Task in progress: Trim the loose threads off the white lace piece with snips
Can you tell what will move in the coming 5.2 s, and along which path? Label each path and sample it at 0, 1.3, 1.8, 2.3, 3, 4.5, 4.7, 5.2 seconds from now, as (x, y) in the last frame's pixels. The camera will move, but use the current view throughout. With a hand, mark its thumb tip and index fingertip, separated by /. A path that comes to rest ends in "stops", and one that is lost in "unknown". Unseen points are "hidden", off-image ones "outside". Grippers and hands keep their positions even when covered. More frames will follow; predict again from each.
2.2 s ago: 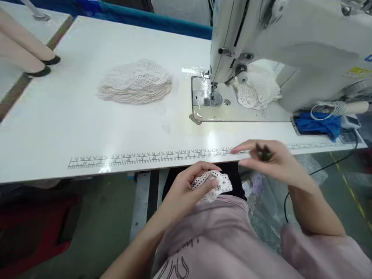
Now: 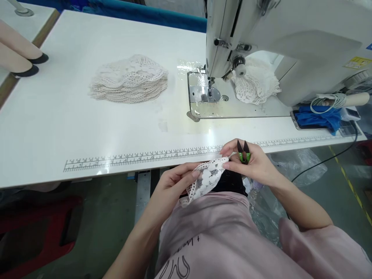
white lace piece: (206, 177) (211, 178) (210, 179) (210, 178) (210, 178) (210, 177) (210, 178) (215, 181)
green-handled thread snips: (244, 153) (225, 161) (225, 161) (224, 161) (224, 161) (224, 160) (225, 160) (235, 152)
left hand: (201, 172)/(204, 166) (213, 164)/(211, 167) (212, 166)/(211, 168) (210, 164)/(211, 168) (212, 164)/(211, 168) (213, 163)/(212, 169) (211, 162)/(210, 169) (217, 164)/(212, 177)
right hand: (223, 166)/(221, 155) (224, 166)/(217, 154) (223, 165)/(218, 153) (221, 164)/(216, 153) (222, 163)/(217, 154) (222, 163)/(216, 154) (222, 164)/(216, 153) (229, 156)/(221, 144)

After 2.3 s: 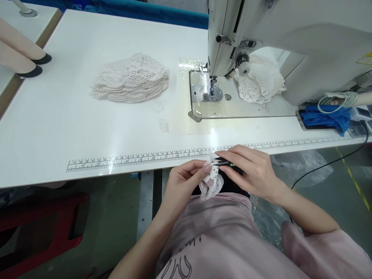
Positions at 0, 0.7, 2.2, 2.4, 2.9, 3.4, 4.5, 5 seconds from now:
green-handled thread snips: (226, 163) (226, 162) (226, 162) (226, 162) (237, 154) (230, 162) (227, 164) (240, 168)
left hand: (212, 166)/(212, 170) (213, 166)/(212, 170) (214, 165)/(213, 171) (212, 164)/(212, 171) (218, 167)/(213, 179) (215, 165)/(215, 172) stops
right hand: (223, 166)/(217, 155) (223, 165)/(219, 156) (224, 165)/(217, 155) (223, 166)/(217, 155) (231, 159)/(223, 146) (224, 167)/(219, 153) (223, 167)/(218, 155) (222, 172)/(223, 166)

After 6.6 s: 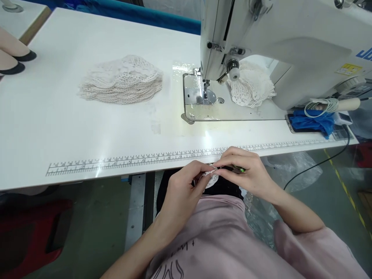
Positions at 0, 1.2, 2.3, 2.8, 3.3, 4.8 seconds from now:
white lace piece: (211, 177) (210, 179) (211, 179) (210, 175) (210, 175) (204, 187)
green-handled thread snips: (234, 168) (233, 168) (232, 169) (233, 168) (229, 168) (235, 178)
left hand: (212, 171)/(214, 174) (210, 174)/(214, 175) (207, 176)/(215, 177) (204, 173)/(215, 172) (205, 173)/(215, 173) (213, 178)/(211, 188)
right hand: (218, 173)/(212, 168) (218, 175)/(214, 173) (217, 174)/(215, 173) (217, 178)/(219, 173) (217, 172)/(216, 171) (219, 180)/(217, 183)

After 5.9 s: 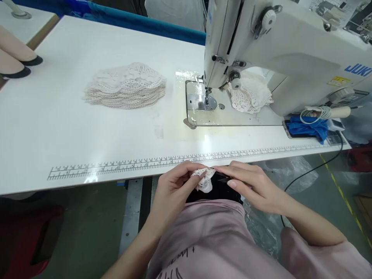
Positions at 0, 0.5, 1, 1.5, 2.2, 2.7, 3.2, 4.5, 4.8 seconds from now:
white lace piece: (204, 179) (205, 181) (205, 180) (207, 180) (204, 185) (206, 185) (203, 184) (199, 191) (196, 185)
green-handled thread snips: (226, 179) (223, 176) (221, 175) (221, 173) (219, 168) (224, 164) (230, 163) (226, 170) (224, 171)
left hand: (205, 172)/(209, 173) (207, 174)/(211, 173) (205, 173)/(210, 173) (207, 174)/(212, 173) (204, 179)/(199, 170) (206, 179)/(202, 184) (200, 178)/(198, 174) (193, 180)/(205, 181) (197, 180)/(204, 181)
right hand: (230, 182)/(213, 167) (223, 179)/(209, 164) (222, 178)/(207, 165) (223, 175)/(206, 168) (209, 191)/(206, 180) (210, 174)/(211, 174) (209, 172)/(211, 172) (213, 173)/(211, 175) (214, 175)/(213, 175)

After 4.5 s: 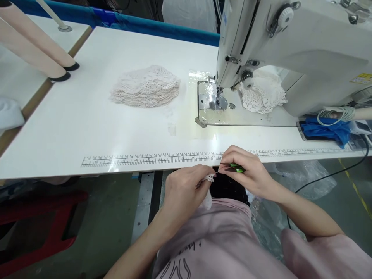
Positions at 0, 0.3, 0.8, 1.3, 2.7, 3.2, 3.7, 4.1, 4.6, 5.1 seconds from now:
white lace piece: (208, 187) (205, 181) (211, 179) (217, 176) (213, 177) (211, 179) (207, 182) stops
green-handled thread snips: (235, 168) (232, 169) (241, 165) (252, 171) (246, 167) (236, 163) (235, 167) (238, 165) (235, 167) (237, 161)
left hand: (202, 176)/(213, 178) (206, 177)/(213, 178) (209, 180)/(215, 182) (214, 174)/(223, 170) (199, 164)/(201, 176) (205, 164)/(206, 176) (205, 163)/(206, 177) (203, 163)/(204, 175) (204, 165)/(208, 175) (213, 173)/(212, 179)
right hand: (222, 171)/(220, 172) (223, 173)/(222, 173) (231, 170)/(232, 174) (230, 182)/(228, 166) (232, 168)/(238, 174) (217, 178)/(221, 169) (219, 169)/(216, 167) (222, 167)/(219, 166) (218, 171)/(217, 170) (230, 162)/(227, 161)

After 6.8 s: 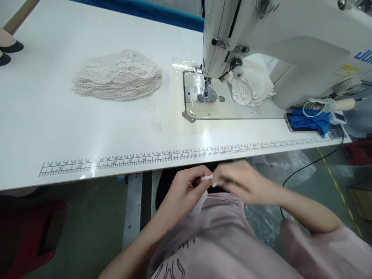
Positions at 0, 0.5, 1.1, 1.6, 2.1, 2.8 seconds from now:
white lace piece: (203, 191) (206, 183) (204, 182) (203, 181) (204, 179) (200, 181)
green-handled thread snips: (230, 181) (232, 162) (230, 157) (230, 157) (229, 156) (227, 166)
left hand: (216, 178)/(213, 191) (214, 176)/(209, 166) (195, 167)/(191, 179) (201, 167)/(197, 178) (208, 170)/(200, 177) (196, 177)/(199, 184)
right hand: (221, 174)/(220, 182) (215, 179)/(210, 163) (214, 169)/(218, 173) (214, 165)/(218, 169) (212, 166)/(213, 166) (207, 176)/(203, 170)

